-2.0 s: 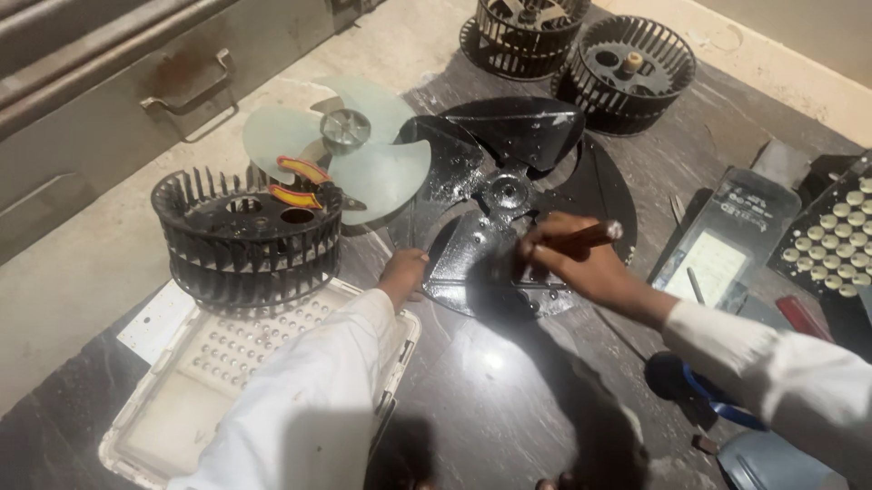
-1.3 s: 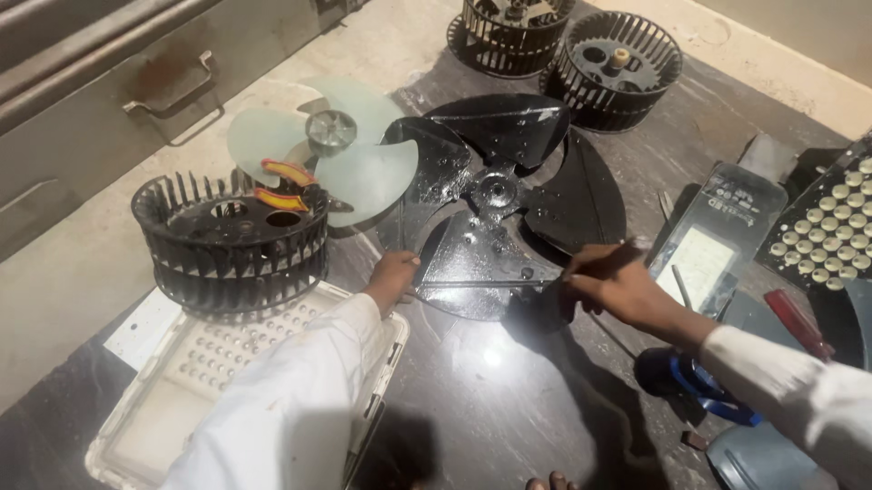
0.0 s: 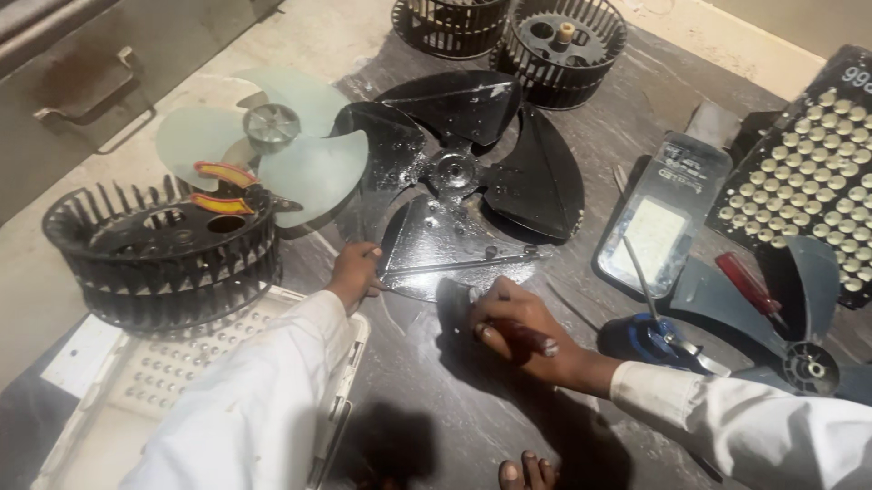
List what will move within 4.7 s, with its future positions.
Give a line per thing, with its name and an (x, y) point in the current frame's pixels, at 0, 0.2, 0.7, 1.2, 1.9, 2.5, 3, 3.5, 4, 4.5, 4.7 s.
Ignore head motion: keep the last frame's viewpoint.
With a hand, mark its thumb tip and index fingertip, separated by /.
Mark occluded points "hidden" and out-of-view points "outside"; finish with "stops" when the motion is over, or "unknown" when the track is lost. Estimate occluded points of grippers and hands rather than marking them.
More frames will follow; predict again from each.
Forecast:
red-handled paintbrush: (504, 327) (583, 282) (543, 297) (553, 288) (573, 268) (515, 235) (483, 215) (548, 246) (558, 243) (461, 273) (552, 232)
left hand: (380, 249)/(383, 248) (380, 253)/(384, 250) (375, 249)/(379, 247) (376, 248)/(382, 247) (378, 251)/(382, 247) (379, 253)/(382, 254) (378, 248)/(384, 253) (378, 248)/(384, 252) (375, 249)/(378, 244) (400, 258)/(403, 269) (392, 261)/(397, 264)
right hand: (486, 329)/(483, 326) (568, 278)/(561, 283) (523, 297)/(519, 299) (530, 293)/(522, 295) (562, 270)/(562, 267) (508, 231)/(505, 231) (462, 223)/(464, 226) (536, 240)/(537, 242) (543, 241)/(537, 248) (452, 284)/(453, 280) (544, 227)/(540, 227)

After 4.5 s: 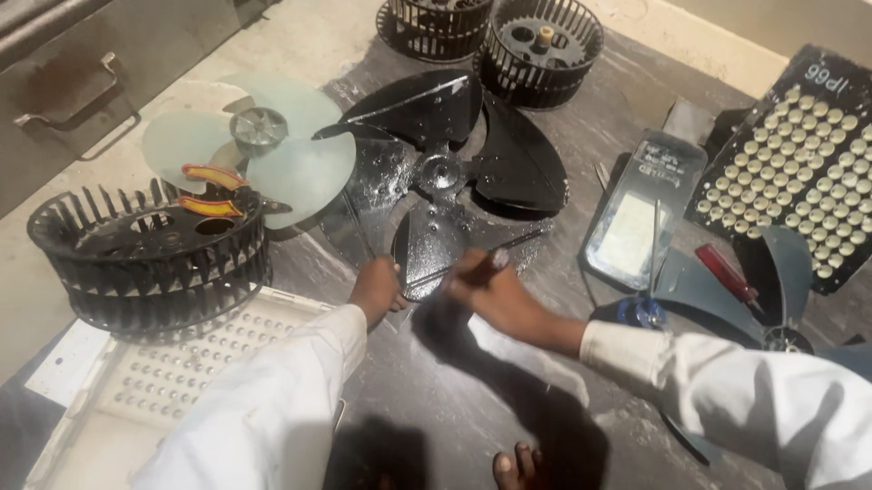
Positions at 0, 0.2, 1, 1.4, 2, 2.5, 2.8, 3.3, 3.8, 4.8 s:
red-handled paintbrush: (466, 275) (552, 232) (557, 238) (462, 330) (561, 246) (550, 258) (535, 259) (515, 216) (471, 220) (551, 195)
left hand: (402, 264)/(405, 275) (395, 267)/(400, 270) (407, 267)/(409, 278) (406, 269)/(404, 281) (401, 273)/(400, 264) (400, 269)/(396, 262) (398, 264)/(396, 267) (383, 254)/(384, 253) stops
right hand: (457, 286)/(457, 282) (544, 227)/(539, 228) (546, 242)/(544, 244) (481, 335)/(457, 326) (559, 253)/(535, 244) (532, 258)/(519, 263) (533, 266)/(531, 263) (504, 204)/(499, 216) (470, 222)/(460, 221) (537, 201)/(547, 203)

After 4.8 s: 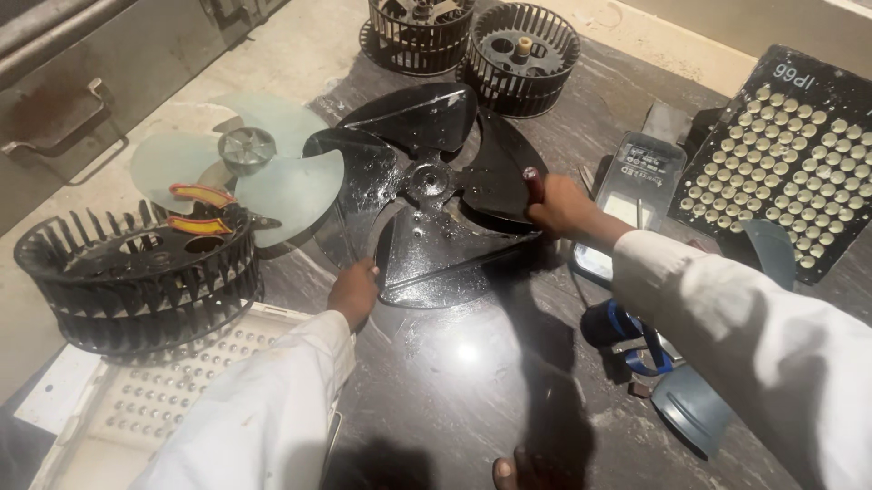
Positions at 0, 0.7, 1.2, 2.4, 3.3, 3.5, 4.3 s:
red-handled paintbrush: (540, 201) (531, 213) (497, 196) (568, 177) (461, 286) (492, 209) (480, 217)
left hand: (376, 267)/(376, 266) (366, 264)/(368, 258) (366, 261)/(367, 257) (378, 275)/(376, 276) (374, 266)/(372, 266) (364, 264)/(364, 265) (384, 288)/(387, 279)
right hand: (526, 208)/(535, 209) (525, 208)/(535, 208) (481, 199)/(472, 208) (535, 197)/(529, 192) (460, 288)/(459, 292) (479, 207)/(464, 216) (477, 240)/(479, 239)

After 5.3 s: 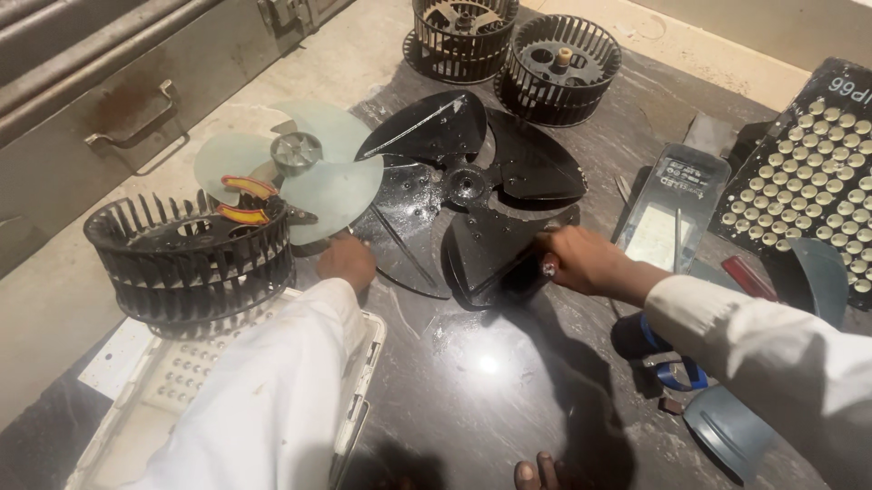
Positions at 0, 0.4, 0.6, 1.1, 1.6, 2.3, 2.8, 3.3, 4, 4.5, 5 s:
black four-blade fan propeller: (465, 185) (472, 183) (481, 183) (490, 186) (492, 182) (495, 183) (494, 186) (494, 184) (492, 183) (497, 191) (495, 190)
red-handled paintbrush: (548, 253) (552, 300) (576, 271) (576, 250) (526, 274) (533, 251) (590, 182) (614, 207) (633, 187) (629, 203) (638, 174)
left hand: (369, 236)/(341, 236) (374, 231)/(372, 239) (390, 255)/(393, 257) (410, 276)/(414, 283) (440, 277)/(451, 292) (433, 285)/(444, 301) (430, 282)/(441, 297) (433, 285)/(446, 300) (431, 287)/(442, 297) (405, 274)/(416, 285) (404, 271)/(412, 283)
right hand: (554, 258)/(547, 257) (567, 321)/(542, 311) (583, 284)/(549, 271) (567, 244)/(564, 242) (515, 274)/(495, 271) (515, 261)/(507, 262) (574, 164)/(576, 171) (607, 181)/(596, 188) (611, 152)/(623, 176) (629, 162)/(613, 195) (610, 150)/(611, 165)

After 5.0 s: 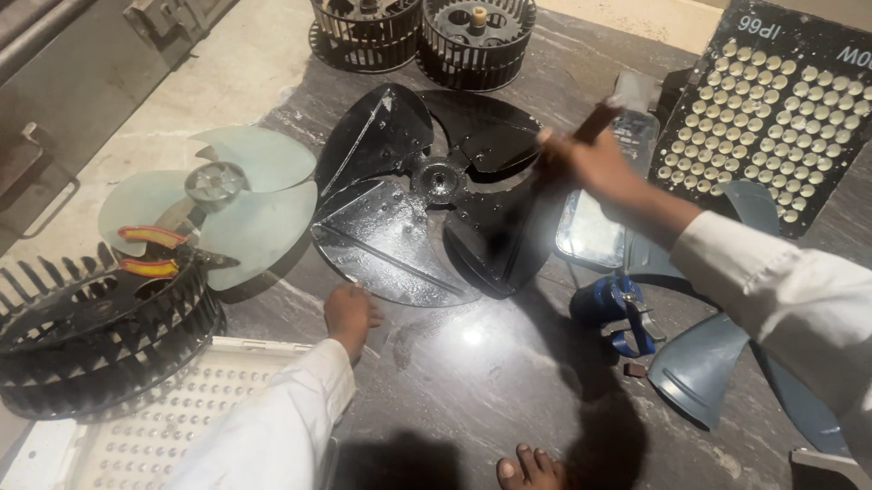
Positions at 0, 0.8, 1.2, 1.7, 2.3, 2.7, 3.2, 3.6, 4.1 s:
black four-blade fan propeller: (437, 181) (390, 185) stops
red-handled paintbrush: (572, 147) (539, 161) (581, 178) (520, 335) (541, 237) (518, 240) (490, 215) (547, 171) (520, 222)
left hand: (359, 285)/(370, 295) (276, 257)/(274, 255) (293, 274)/(270, 265) (410, 288)/(417, 288) (412, 288)/(416, 292) (412, 298)/(416, 303) stops
right hand: (540, 128)/(544, 141) (528, 149)/(517, 142) (562, 179)/(560, 168) (547, 346)/(488, 320) (545, 248)/(520, 227) (520, 227)/(506, 230) (484, 217)/(469, 215) (531, 171)/(522, 162) (512, 205)/(505, 208)

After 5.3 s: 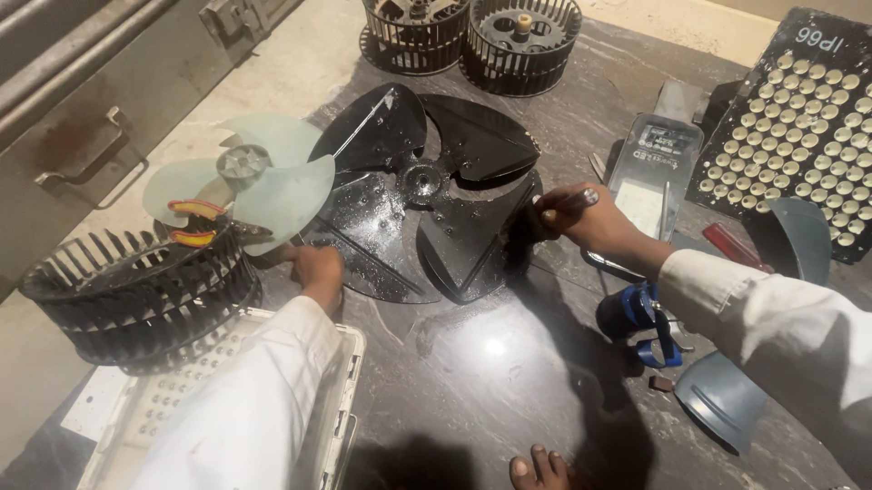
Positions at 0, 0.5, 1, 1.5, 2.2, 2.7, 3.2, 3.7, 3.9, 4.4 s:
black four-blade fan propeller: (421, 181) (445, 176) (445, 176) stops
red-handled paintbrush: (552, 210) (558, 213) (527, 242) (546, 225) (550, 215) (529, 231) (489, 233) (496, 221) (502, 272) (494, 251)
left hand: (326, 254)/(287, 254) (370, 264)/(374, 263) (388, 269)/(393, 277) (411, 280)/(417, 290) (428, 293)/(430, 295) (430, 289)/(433, 294) (426, 284)/(426, 288) (423, 286)/(430, 292) (426, 289)/(433, 291) (437, 309)/(438, 282)
right hand: (547, 214)/(535, 207) (546, 219)/(538, 209) (518, 249)/(504, 234) (547, 217)/(533, 215) (546, 203)/(543, 204) (525, 226)/(520, 232) (480, 233)/(475, 236) (505, 217)/(489, 220) (498, 275)/(486, 282) (501, 245)/(487, 243)

